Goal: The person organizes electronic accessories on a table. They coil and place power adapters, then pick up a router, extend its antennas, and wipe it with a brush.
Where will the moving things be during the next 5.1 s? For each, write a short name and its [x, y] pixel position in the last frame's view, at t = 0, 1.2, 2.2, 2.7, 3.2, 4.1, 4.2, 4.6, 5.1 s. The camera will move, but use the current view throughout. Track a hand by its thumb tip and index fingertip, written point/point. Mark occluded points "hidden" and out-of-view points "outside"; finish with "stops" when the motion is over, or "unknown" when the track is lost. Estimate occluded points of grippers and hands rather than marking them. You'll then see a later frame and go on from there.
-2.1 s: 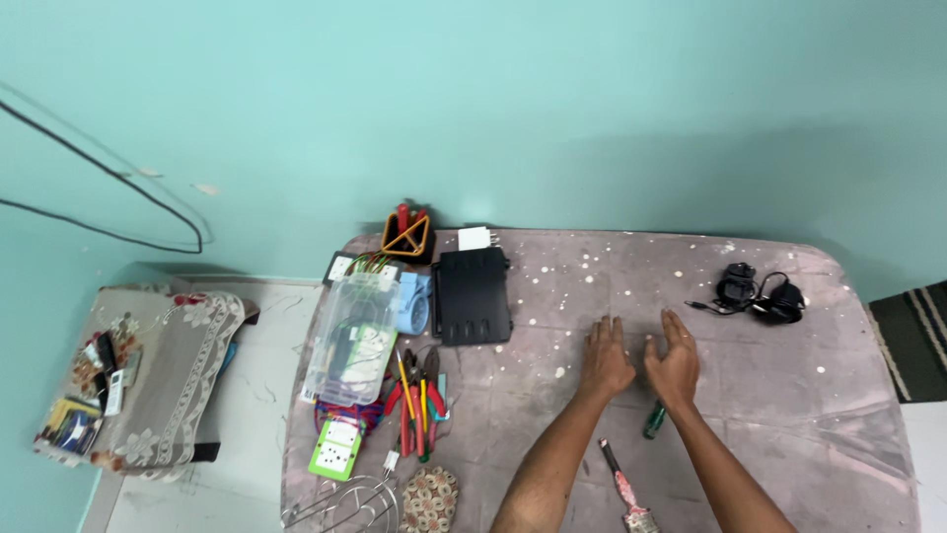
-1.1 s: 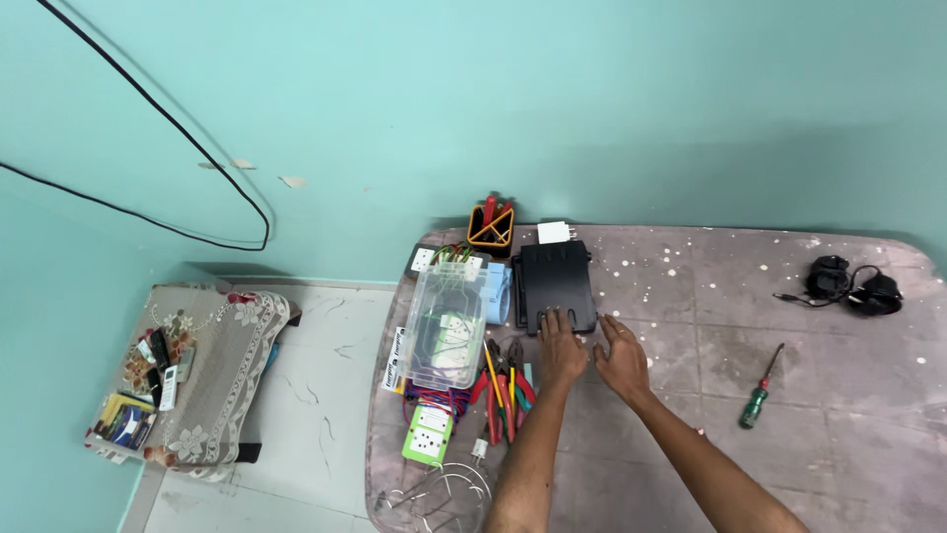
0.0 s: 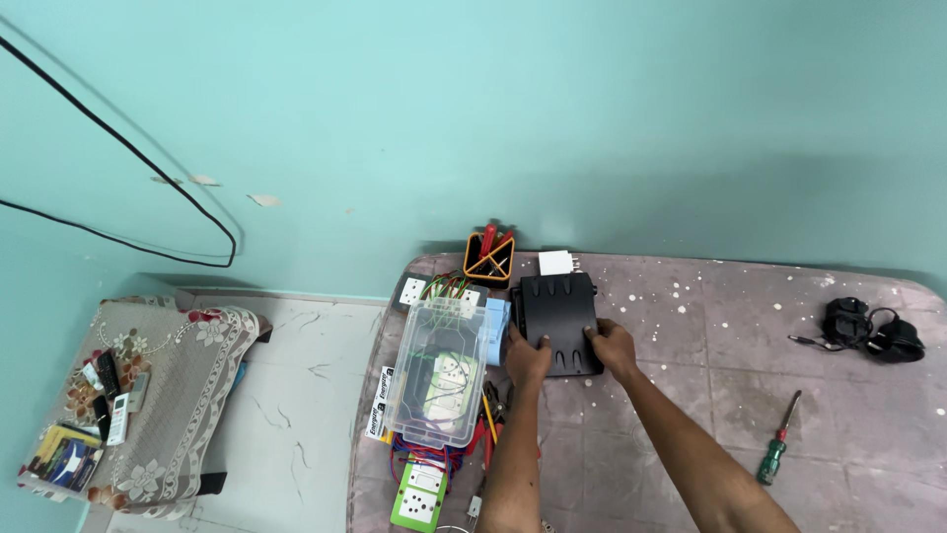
black router with antennas: [558, 324] [663, 410] [721, 474] [716, 466] [704, 449] [729, 456] [736, 459] [738, 459] [730, 462]
left hand: [545, 339]/[505, 321] [634, 416]/[589, 373] [665, 460]/[616, 417] [655, 450]/[617, 425] [662, 453]/[630, 449] [719, 489]/[712, 508] [707, 493]/[691, 510] [647, 444]/[615, 420] [633, 441]/[617, 425]
right hand: [588, 328]/[596, 322] [675, 411]/[678, 402] [711, 452]/[716, 441] [711, 442]/[708, 428] [700, 418]/[694, 399] [698, 405]/[695, 375] [713, 409]/[722, 376] [733, 453]/[760, 437] [733, 450]/[744, 443]

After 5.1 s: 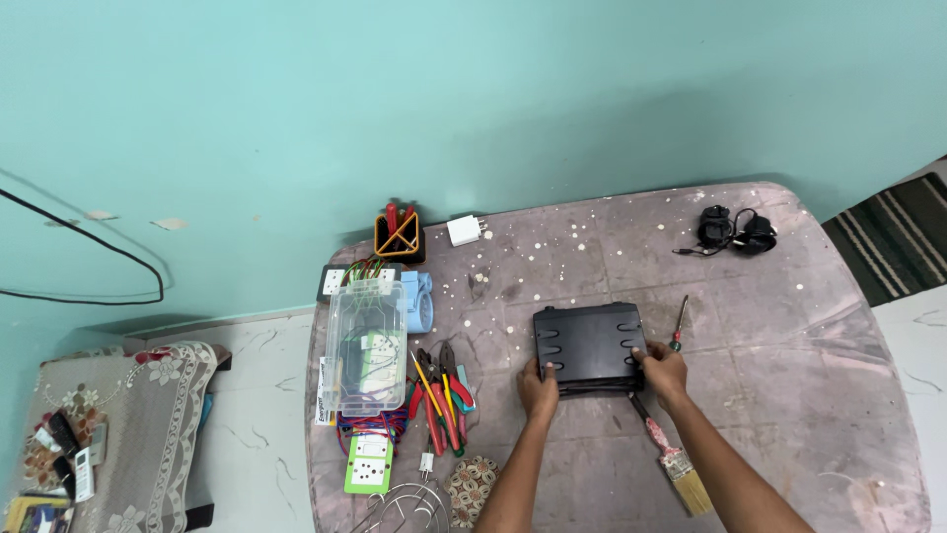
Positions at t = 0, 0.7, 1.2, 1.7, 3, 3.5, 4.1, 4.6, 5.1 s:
left hand: [551, 364]/[537, 354] [546, 360]/[538, 357] [544, 350]/[538, 366] [548, 343]/[536, 366] [578, 380]/[545, 345] [572, 376]/[558, 349] stops
right hand: [632, 347]/[643, 340] [650, 337]/[654, 334] [654, 340]/[657, 358] [648, 328]/[658, 358] [645, 322]/[654, 353] [646, 324]/[654, 352] [602, 357]/[597, 340] stops

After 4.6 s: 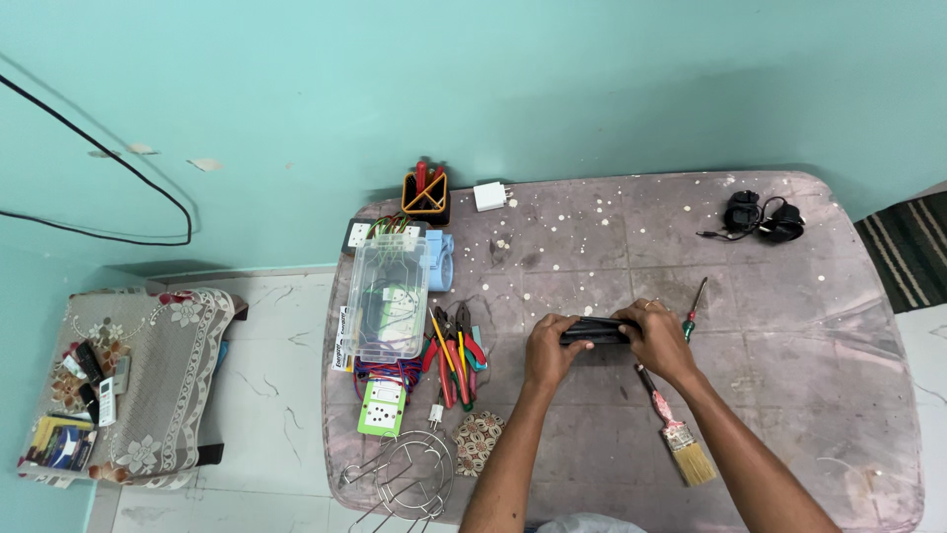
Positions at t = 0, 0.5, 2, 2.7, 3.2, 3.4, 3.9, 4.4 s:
left hand: [592, 348]/[577, 317] [592, 348]/[579, 317] [598, 347]/[585, 316] [598, 349]/[580, 318] [599, 349]/[580, 317] [600, 348]/[579, 317] [602, 342]/[582, 318] [604, 341]/[597, 319]
right hand: [622, 328]/[616, 317] [623, 329]/[614, 316] [605, 320]/[600, 315] [609, 325]/[604, 313] [612, 326]/[607, 316] [647, 310]/[638, 299] [652, 328]/[648, 313] [651, 326]/[647, 313]

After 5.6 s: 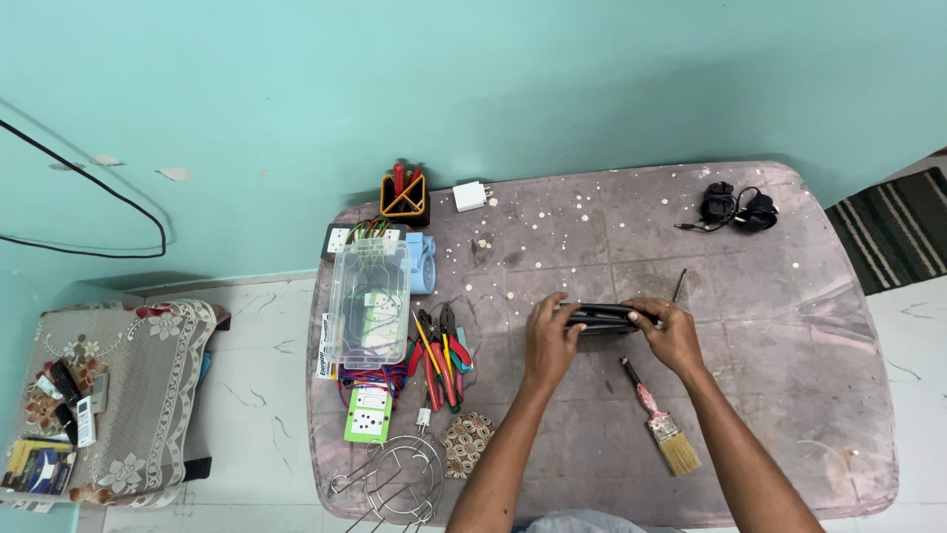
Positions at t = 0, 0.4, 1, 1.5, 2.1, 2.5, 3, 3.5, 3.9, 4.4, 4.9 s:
left hand: [584, 326]/[577, 305] [561, 327]/[543, 306] [566, 330]/[545, 307] [567, 330]/[545, 305] [557, 331]/[546, 304] [552, 328]/[545, 304] [551, 328]/[545, 304] [551, 331]/[548, 299] [549, 331]/[549, 300] [551, 327]/[549, 298] [563, 331]/[550, 303]
right hand: [630, 316]/[627, 302] [627, 313]/[625, 298] [580, 322]/[583, 308] [579, 325]/[585, 315] [569, 340]/[581, 335] [558, 345]/[571, 344] [556, 347]/[569, 346] [556, 350]/[566, 333] [560, 351]/[570, 311] [565, 352]/[568, 318] [585, 334]/[571, 309]

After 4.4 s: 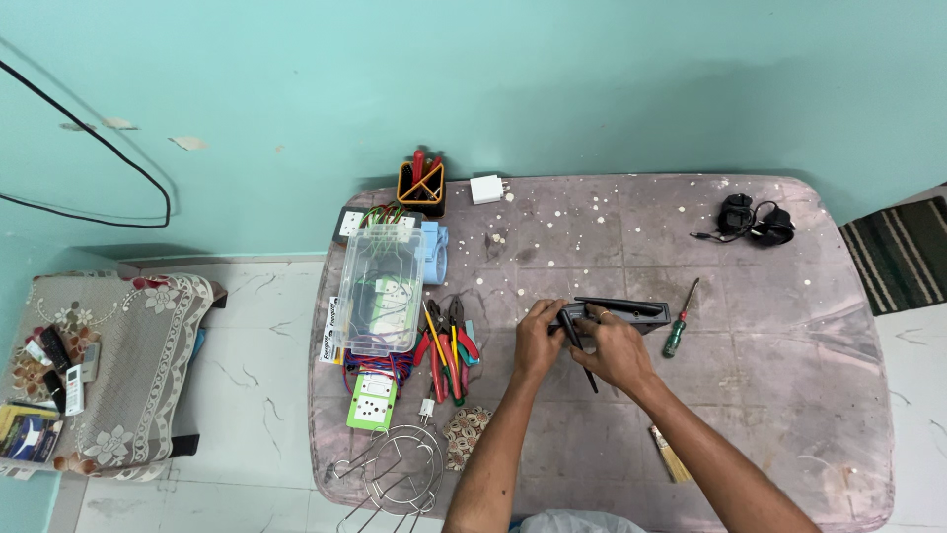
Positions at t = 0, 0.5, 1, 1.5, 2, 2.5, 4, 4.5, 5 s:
left hand: [563, 328]/[564, 298] [576, 332]/[564, 303] [577, 335]/[563, 305] [579, 337]/[565, 307] [579, 336]/[566, 306] [580, 337]/[567, 307] [568, 338]/[565, 309] stops
right hand: [576, 353]/[581, 320] [597, 337]/[585, 311] [602, 332]/[593, 313] [600, 327]/[597, 312] [608, 328]/[600, 313] [610, 328]/[603, 314] [568, 328]/[566, 314] [580, 329]/[582, 314] [579, 330]/[584, 319]

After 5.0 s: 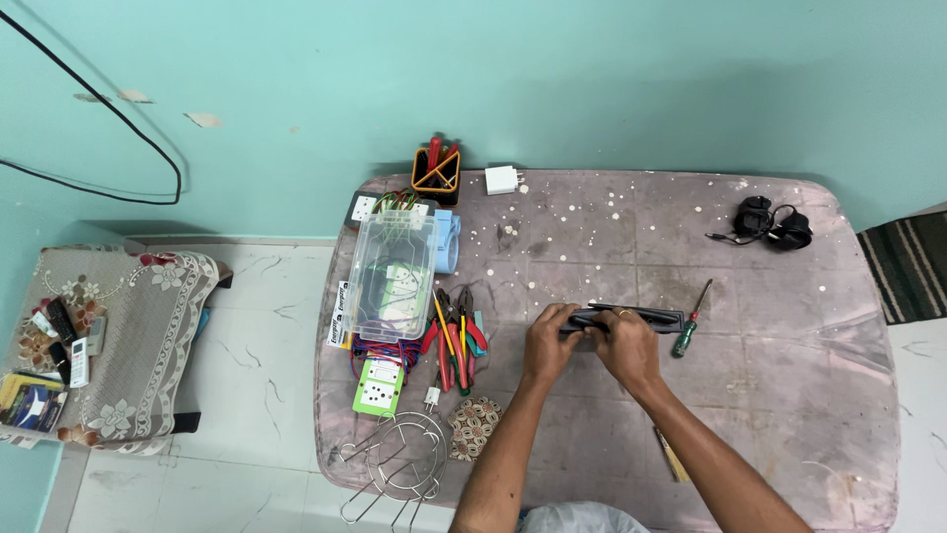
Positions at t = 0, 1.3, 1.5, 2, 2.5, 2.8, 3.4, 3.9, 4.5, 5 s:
left hand: [582, 335]/[577, 305] [583, 331]/[577, 301] [581, 331]/[575, 297] [592, 325]/[564, 311] [592, 319]/[563, 312] [590, 317]/[562, 310] [587, 319]/[562, 307] [585, 313]/[575, 291] [592, 316]/[581, 300] [597, 318]/[584, 306]
right hand: [591, 327]/[597, 317] [628, 331]/[635, 292] [623, 331]/[624, 294] [619, 332]/[622, 299] [620, 331]/[622, 298] [620, 331]/[622, 299] [619, 331]/[622, 299] [618, 330]/[621, 297] [623, 312]/[631, 299] [638, 289]/[645, 280]

